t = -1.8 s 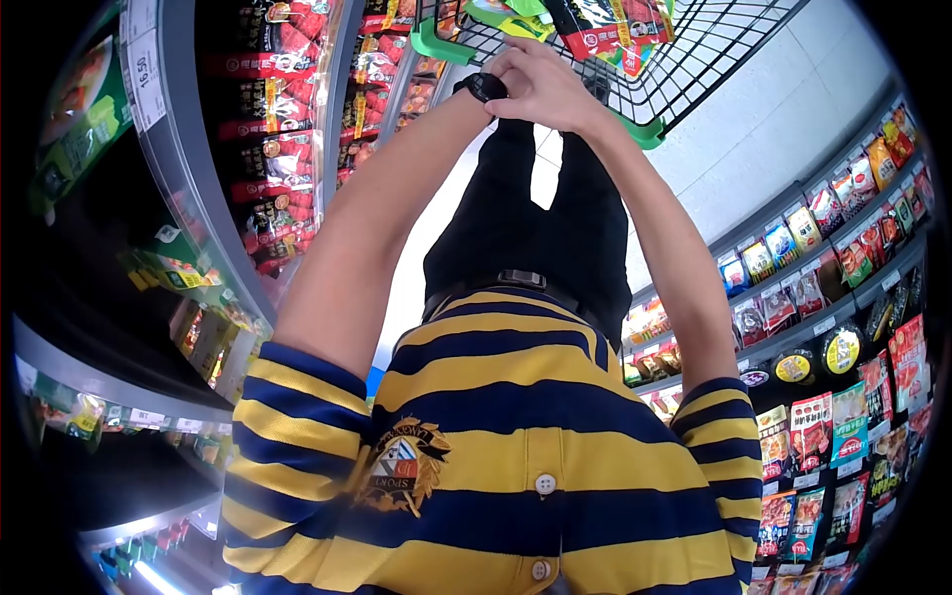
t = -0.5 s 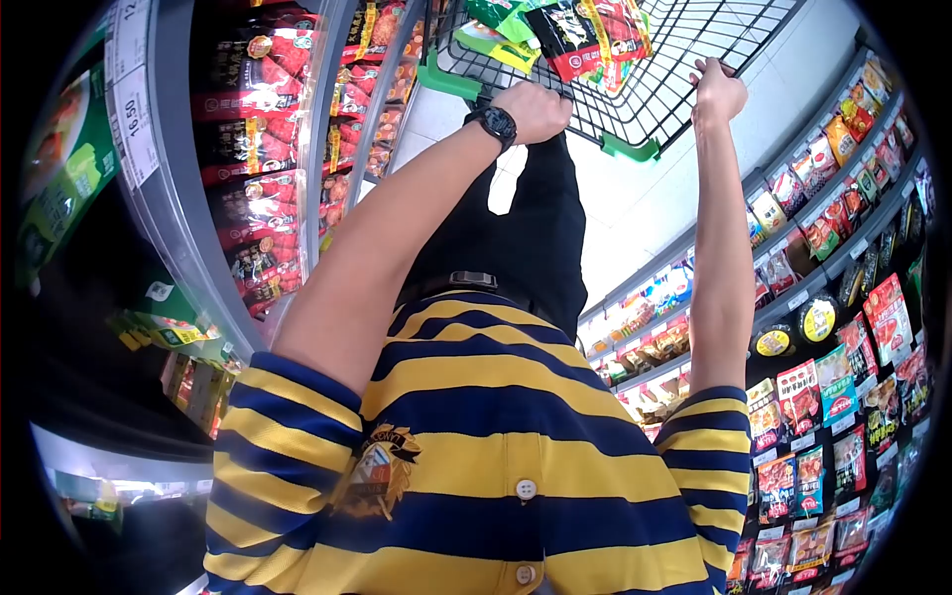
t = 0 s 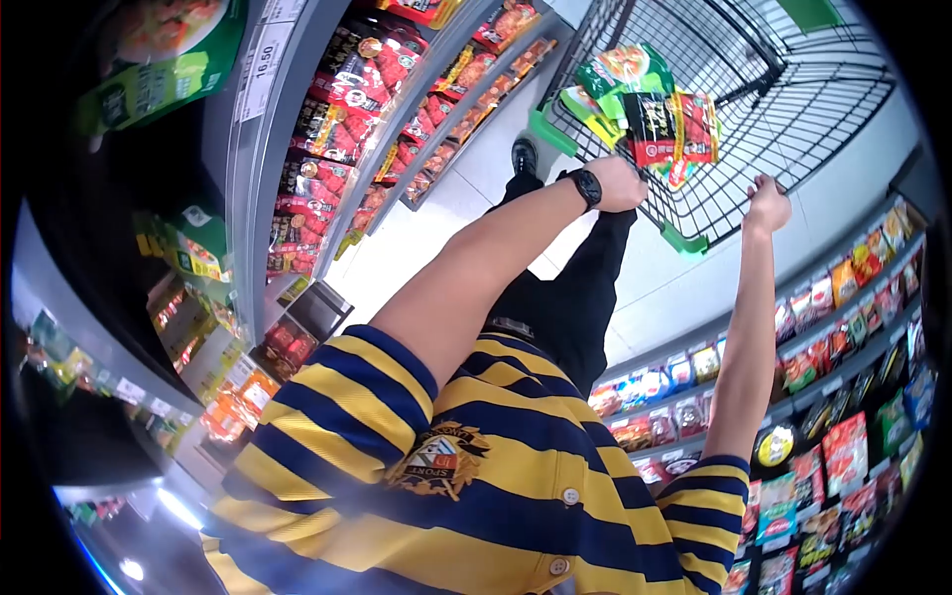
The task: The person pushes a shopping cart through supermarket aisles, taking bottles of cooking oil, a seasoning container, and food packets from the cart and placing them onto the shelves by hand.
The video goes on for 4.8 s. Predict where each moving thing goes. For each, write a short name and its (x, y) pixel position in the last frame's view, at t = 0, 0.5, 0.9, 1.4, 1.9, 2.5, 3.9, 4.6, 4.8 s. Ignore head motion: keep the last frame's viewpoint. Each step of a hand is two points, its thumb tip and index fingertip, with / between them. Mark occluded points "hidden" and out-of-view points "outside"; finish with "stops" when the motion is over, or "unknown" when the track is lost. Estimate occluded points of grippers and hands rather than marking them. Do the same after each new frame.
black wire shopping cart with green trim: (707, 97) (744, 65) (742, 44) (724, 51) (702, 103) (628, 157) stops
red and black hot pot base packet: (671, 128) (671, 128) (671, 128) (671, 128) (671, 128) (607, 143) (607, 153) (577, 161) (575, 167)
left hand: (631, 196)/(622, 189) (688, 147)/(675, 140) (681, 124)/(669, 109) (659, 134)/(641, 116) (607, 178)/(600, 163) (580, 149)/(556, 137) (548, 141)/(530, 138) (512, 132)/(530, 131) (509, 132)/(532, 126)
right hand: (764, 174)/(762, 176) (800, 133)/(796, 136) (795, 115)/(790, 117) (780, 126)/(775, 128) (740, 161)/(777, 154) (628, 140)/(633, 123) (617, 163)/(617, 148) (590, 184)/(596, 158) (591, 196)/(598, 169)

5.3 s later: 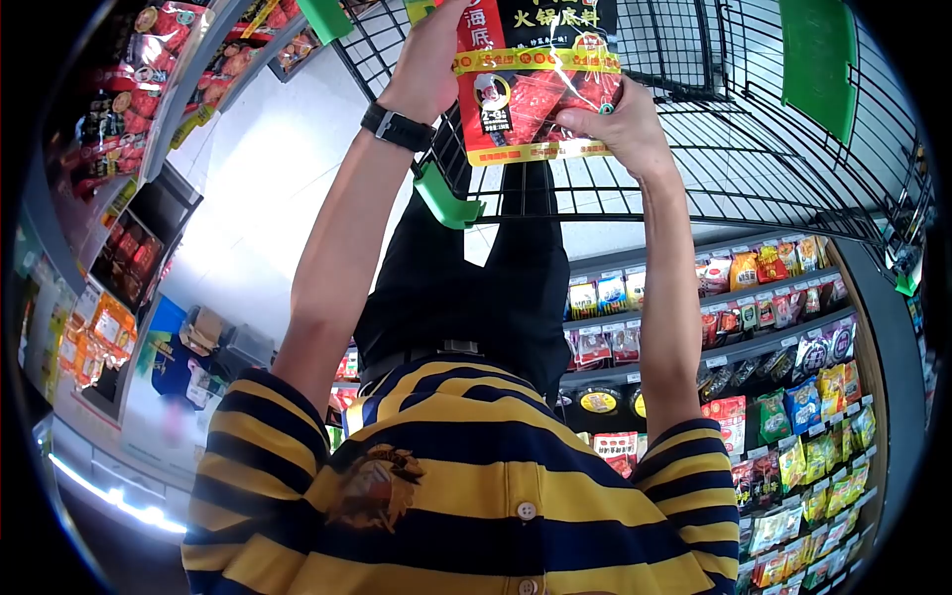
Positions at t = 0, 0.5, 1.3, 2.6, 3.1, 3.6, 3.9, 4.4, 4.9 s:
red and black hot pot base packet: (538, 62) (534, 63) (548, 67) (559, 106) (523, 97) outside hidden hidden hidden
left hand: outside outside outside (491, 4)/(521, 26) (492, 115)/(492, 107) (499, 36)/outside unknown
right hand: (557, 113)/(567, 89) (551, 114)/(560, 86) (548, 127)/(569, 104) (563, 180)/(571, 124) (563, 153)/(560, 120) (577, 44)/outside outside (533, 194)/(541, 165) (565, 195)/(580, 163)

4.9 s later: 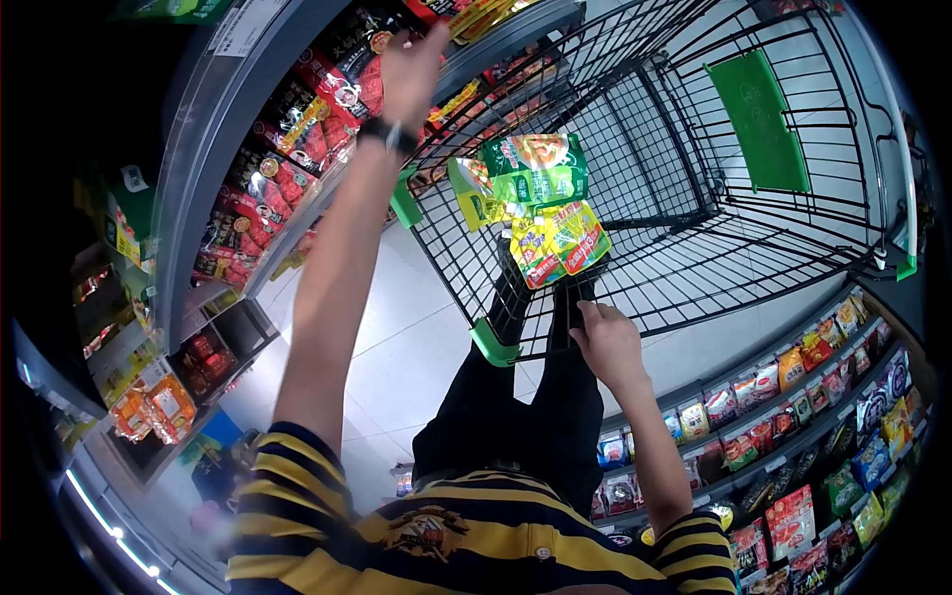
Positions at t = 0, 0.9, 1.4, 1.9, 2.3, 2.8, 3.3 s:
red and black hot pot base packet: (479, 12) hidden hidden hidden (510, 3) outside outside
left hand: (447, 29)/(434, 37) (497, 23)/(402, 13) unknown
right hand: (577, 332)/(584, 305) (511, 28)/outside unknown

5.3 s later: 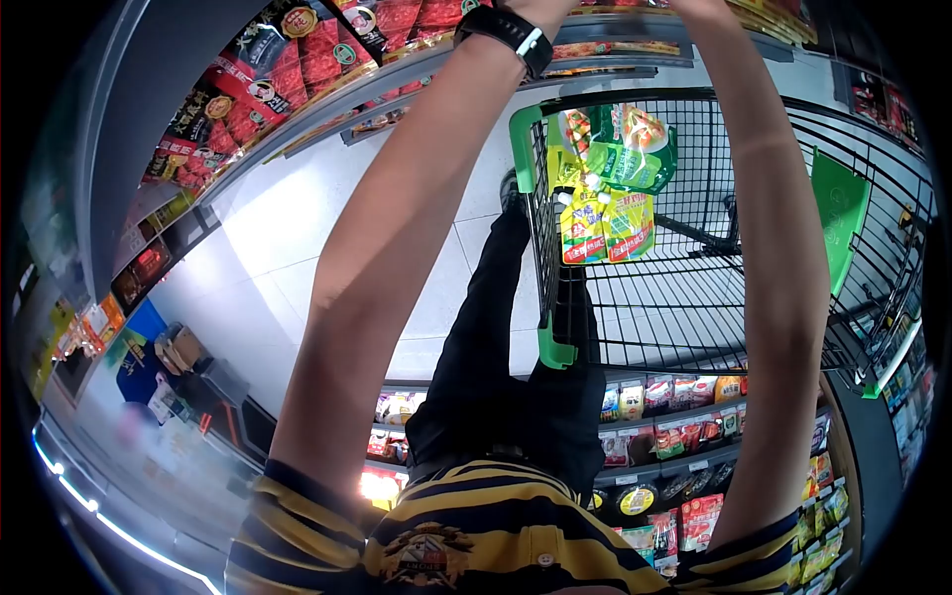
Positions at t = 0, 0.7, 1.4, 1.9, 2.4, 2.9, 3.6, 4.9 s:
left hand: outside (595, 322)/(602, 301) (595, 337)/(585, 334) (597, 332)/(579, 332) (595, 345)/(569, 340) (574, 353)/(555, 342) (544, 405)/(529, 386) (535, 411)/(527, 396)
right hand: outside (667, 245)/(673, 235) (665, 371)/(687, 346) (659, 375)/(685, 366) (650, 386)/(674, 371) (636, 397)/(661, 382) (612, 420)/(636, 397) (647, 424)/(667, 397)

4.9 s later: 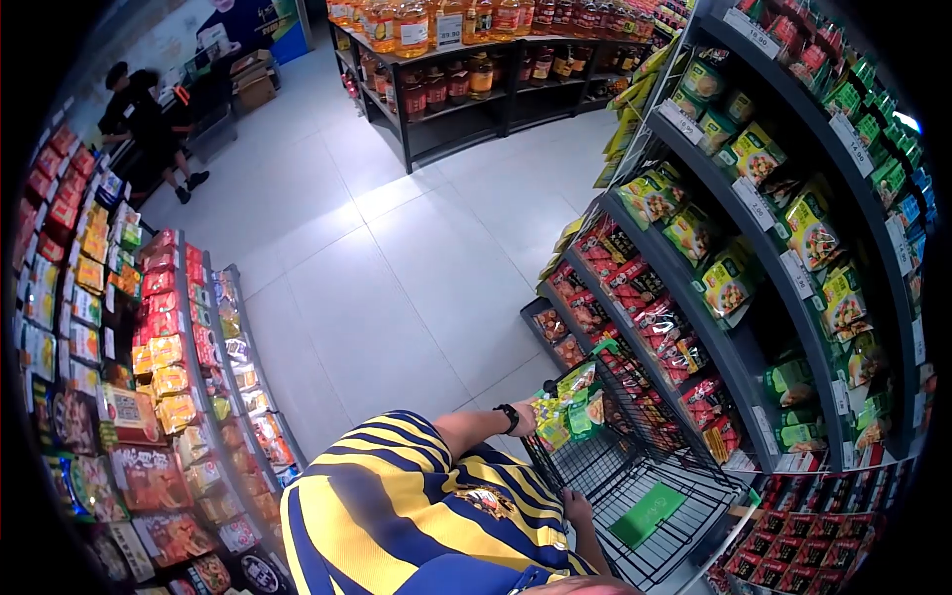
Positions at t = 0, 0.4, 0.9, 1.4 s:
left hand: (530, 433)/(523, 428) (522, 432)/(516, 426) (520, 428)/(517, 422) (563, 437)/(556, 425)
right hand: (565, 489)/(569, 493) (569, 486)/(567, 489) (579, 487)/(580, 490) (594, 479)/(593, 483)

